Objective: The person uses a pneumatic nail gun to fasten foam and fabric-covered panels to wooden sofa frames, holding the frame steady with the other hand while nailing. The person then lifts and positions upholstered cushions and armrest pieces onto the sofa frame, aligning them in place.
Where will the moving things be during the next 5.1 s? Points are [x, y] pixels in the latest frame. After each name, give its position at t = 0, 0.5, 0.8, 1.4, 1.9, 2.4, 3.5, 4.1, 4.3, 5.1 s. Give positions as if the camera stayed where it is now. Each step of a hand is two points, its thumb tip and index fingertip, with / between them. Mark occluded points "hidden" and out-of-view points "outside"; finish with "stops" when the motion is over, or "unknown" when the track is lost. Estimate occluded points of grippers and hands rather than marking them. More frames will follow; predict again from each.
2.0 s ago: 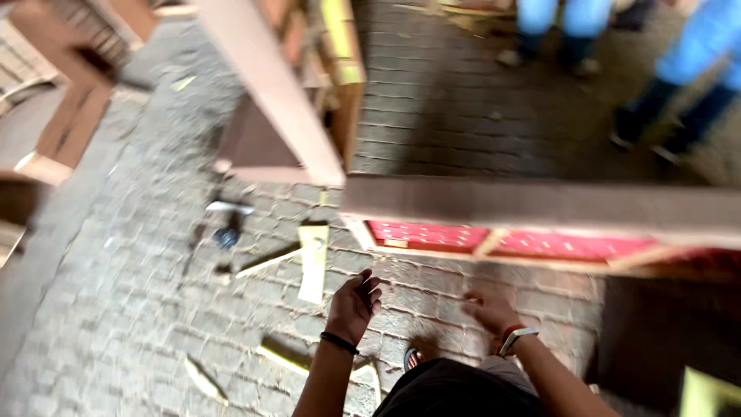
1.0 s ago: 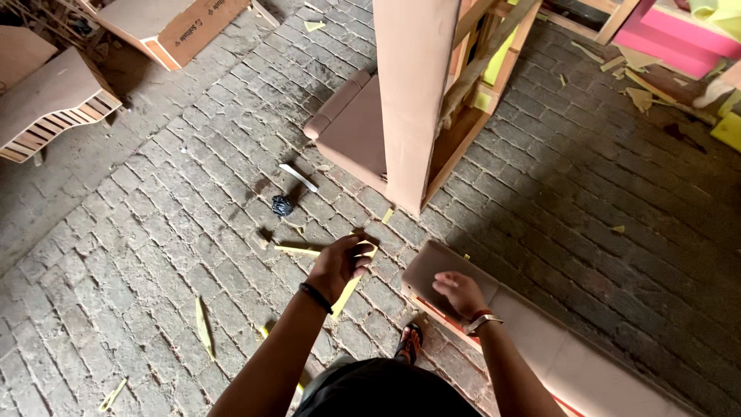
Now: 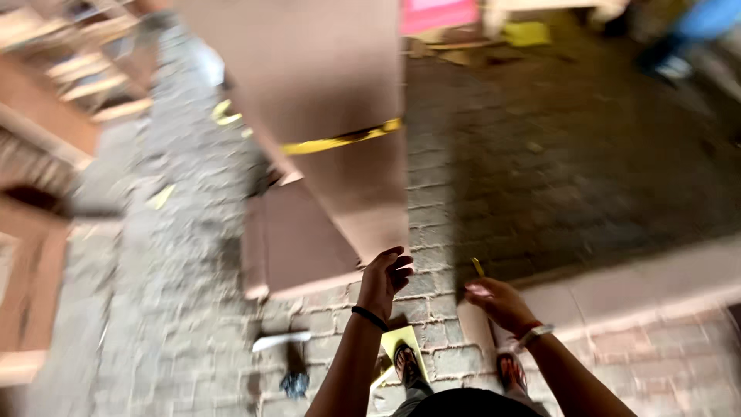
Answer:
brown upholstered wooden sofa frame: [330, 133] [330, 133] [330, 133] [330, 133] [330, 133] [267, 130] [297, 118] [328, 103] [333, 102] [311, 113]
left hand: [395, 256]/[405, 250] [503, 294]/[508, 296] [539, 335]/[529, 340] [494, 326]/[488, 330] [327, 283]/[331, 287] [242, 271]/[248, 274] [244, 230]/[251, 231] [428, 193]/[419, 156] [433, 181]/[431, 157] [362, 198]/[364, 169]
right hand: [471, 296]/[469, 286] [561, 373]/[569, 356] [558, 415]/[559, 401] [536, 388]/[532, 376] [404, 313]/[409, 302] [242, 130]/[230, 109] [410, 107]/[431, 110] [412, 109]/[433, 105] [400, 118]/[419, 109] [328, 137]/[340, 134]

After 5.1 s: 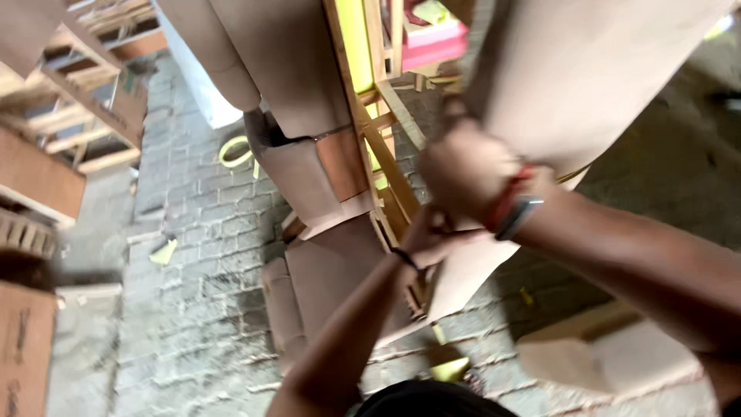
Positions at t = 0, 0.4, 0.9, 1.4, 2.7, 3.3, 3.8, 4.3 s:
brown upholstered wooden sofa frame: [376, 151] [364, 142] [369, 146] [365, 141] [366, 148] [354, 216] [339, 247] [327, 249]
left hand: [477, 240]/[463, 207] [518, 258]/[499, 220] [512, 250]/[486, 200] [523, 260]/[495, 225] [554, 273]/[549, 229] [292, 371]/[291, 363] [283, 364]/[276, 357] [267, 362]/[253, 355]
right hand: [444, 178]/[464, 172] [509, 190]/[527, 192] [481, 178]/[507, 181] [491, 180]/[528, 192] [570, 202]/[626, 198] unknown

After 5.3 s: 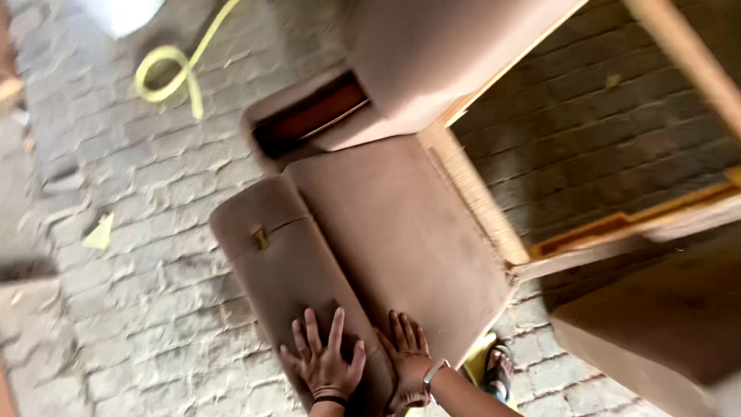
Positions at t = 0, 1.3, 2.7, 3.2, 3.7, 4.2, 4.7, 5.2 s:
brown upholstered wooden sofa frame: [423, 156] outside outside outside outside outside [701, 40] [692, 43]
left hand: [360, 343]/[340, 311] outside outside outside/[719, 155] outside/[739, 177] outside/[740, 197] outside/[727, 188] outside/[719, 203]
right hand: [392, 415]/[381, 325] outside outside outside outside outside/[701, 254] outside/[723, 267] [710, 302]/[683, 286]

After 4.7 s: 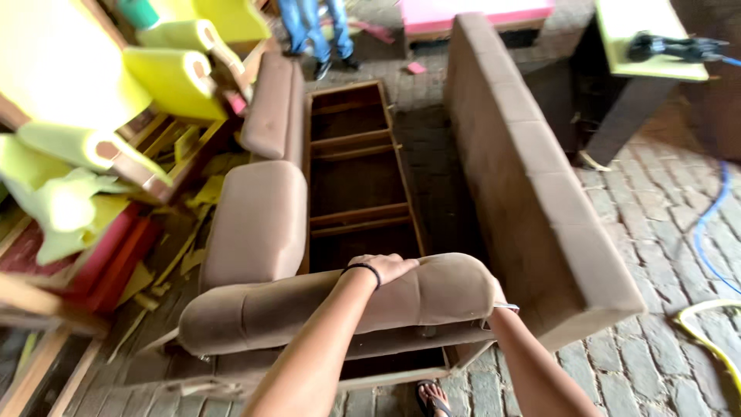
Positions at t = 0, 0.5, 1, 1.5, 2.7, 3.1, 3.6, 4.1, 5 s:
brown upholstered wooden sofa frame: [318, 220] [318, 222] [324, 235] [329, 239] [322, 226] [321, 245] [330, 255] [330, 255] [330, 297]
left hand: [418, 263]/[403, 266] [418, 284]/[407, 281] [436, 308]/[417, 313] [429, 310]/[414, 311] [363, 281]/[358, 279] [367, 352]/[359, 362] [361, 368]/[369, 374] [353, 372]/[356, 372] [289, 354]/[222, 361]
right hand: [468, 269]/[459, 273] [482, 290]/[468, 296] [491, 329]/[477, 329] [489, 314]/[476, 309] [437, 271]/[440, 267] [456, 345]/[461, 350] outside outside [456, 309]/[450, 309]

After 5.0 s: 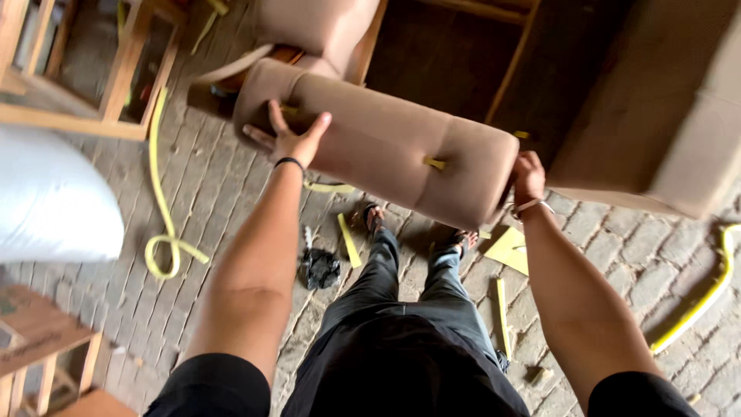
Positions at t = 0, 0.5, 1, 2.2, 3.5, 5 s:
brown upholstered wooden sofa frame: [388, 64] [350, 75] outside [319, 1] outside outside
left hand: [328, 119]/[267, 101] [258, 89]/[197, 73] [269, 156]/[279, 151] [125, 69]/[147, 65] [163, 31]/[199, 44] [458, 201]/[477, 185]
right hand: [511, 141]/[505, 137] [467, 125]/[460, 129] [241, 49]/[251, 30] [395, 159]/[369, 161] [420, 198]/[399, 206] [437, 296]/[433, 287]

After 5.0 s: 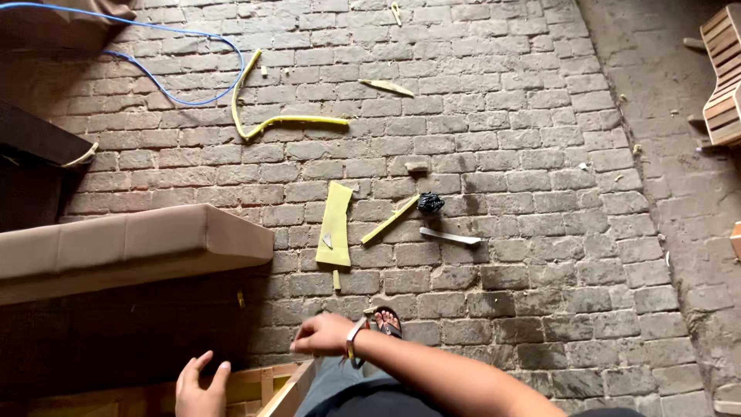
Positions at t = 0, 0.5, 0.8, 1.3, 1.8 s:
left hand: [226, 364]/[208, 355] [207, 289]/[200, 286] [166, 281]/[164, 281] [175, 289]/[175, 299] [205, 270]/[209, 278]
right hand: [292, 349]/[299, 347] [264, 253]/[273, 253] [215, 218]/[226, 222] [167, 214]/[185, 210] [179, 239]/[193, 235]

